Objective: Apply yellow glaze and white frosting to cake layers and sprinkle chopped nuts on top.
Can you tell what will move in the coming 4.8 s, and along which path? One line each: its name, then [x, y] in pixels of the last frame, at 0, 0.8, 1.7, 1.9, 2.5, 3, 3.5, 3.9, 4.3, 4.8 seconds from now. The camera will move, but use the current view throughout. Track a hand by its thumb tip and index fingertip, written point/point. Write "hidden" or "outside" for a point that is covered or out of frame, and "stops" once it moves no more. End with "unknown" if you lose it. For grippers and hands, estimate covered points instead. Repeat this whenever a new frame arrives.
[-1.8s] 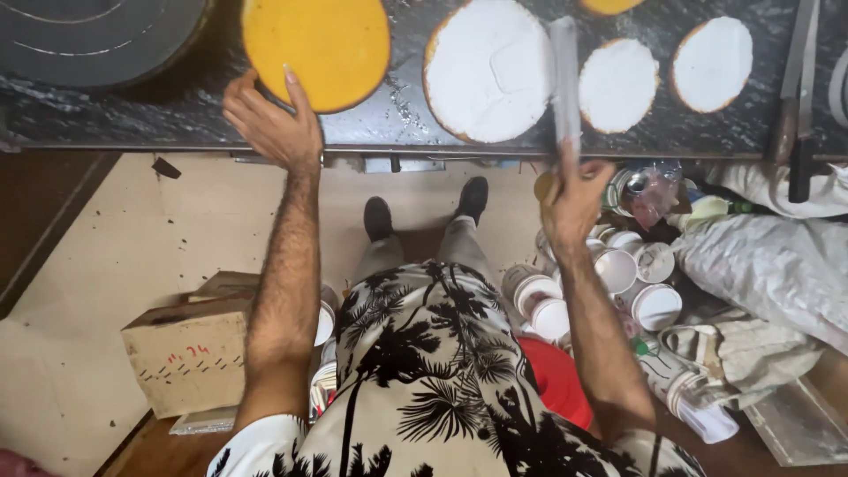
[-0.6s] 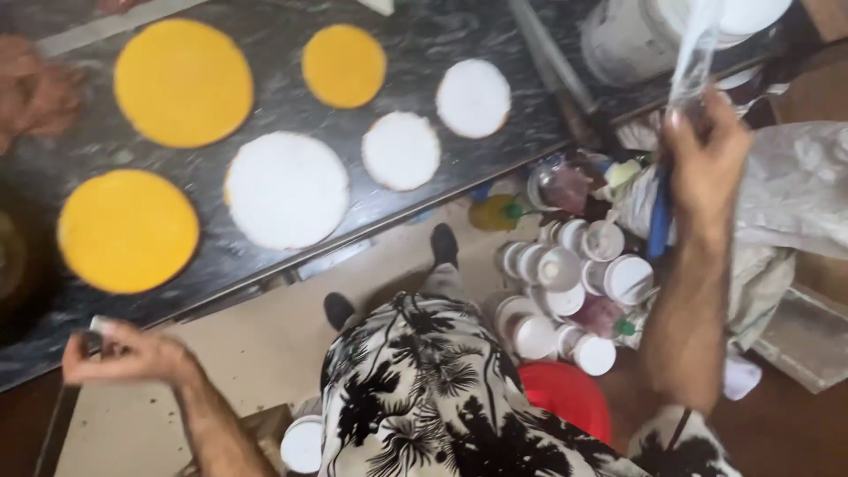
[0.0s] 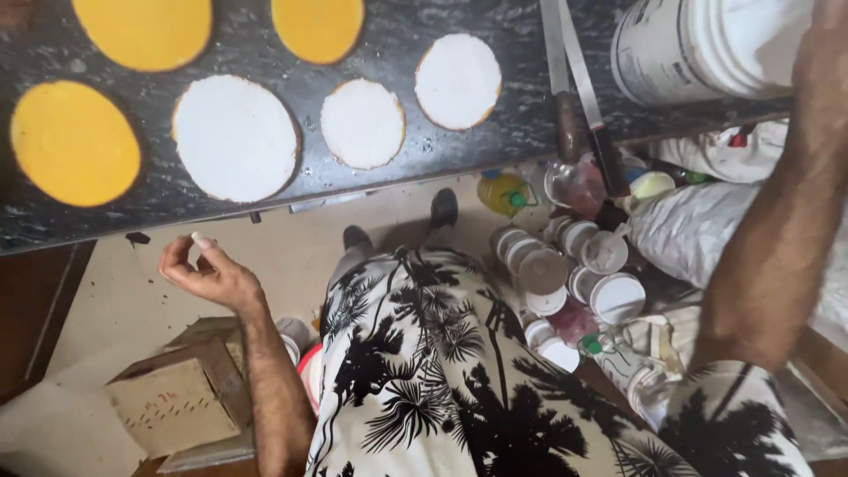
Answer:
dark round cake turntable: [23, 136] [23, 136] [23, 136] [23, 136] [23, 136] [23, 136] [23, 136] [23, 136] [23, 136] [221, 71]
small white plastic tub: hidden hidden [490, 281] [493, 278] [486, 248] hidden hidden hidden hidden hidden
left hand: [202, 244]/[184, 245] [307, 201]/[301, 191] [352, 229]/[344, 224] [365, 232]/[362, 226] [326, 241]/[338, 245] [366, 248]/[363, 243] [365, 247]/[361, 236] [301, 239]/[293, 223] [162, 308]/[135, 309] [263, 130]/[229, 109]
right hand: [760, 27]/[789, 13] [490, 295]/[489, 297] [492, 284]/[493, 283] [493, 281]/[495, 286] [493, 261]/[491, 263] [450, 267]/[454, 263] [468, 269]/[472, 262] [394, 232]/[394, 210] [189, 128]/[124, 67] [117, 58]/[78, 43]

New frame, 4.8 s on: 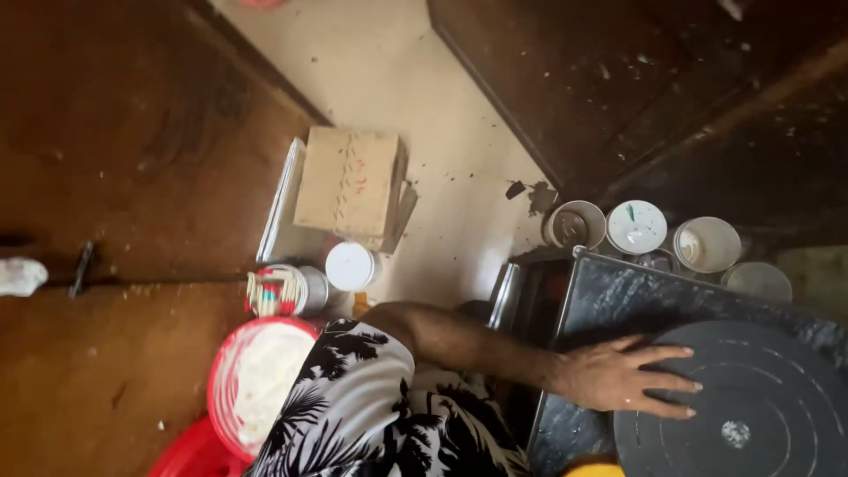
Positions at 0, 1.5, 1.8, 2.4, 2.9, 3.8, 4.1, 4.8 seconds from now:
white bucket of chopped nuts: hidden hidden [576, 358] [613, 365] [620, 375] outside outside [651, 428]
round white bucket lid: hidden hidden [580, 353] [629, 371] [786, 415] hidden hidden hidden
dark round cake turntable: [735, 427] outside outside outside outside hidden hidden hidden
left hand: [636, 396]/[690, 412] [665, 355]/[715, 341] [535, 305]/[547, 298] [543, 323]/[557, 311] [559, 363]/[558, 336] outside outside [642, 459]/[641, 418]

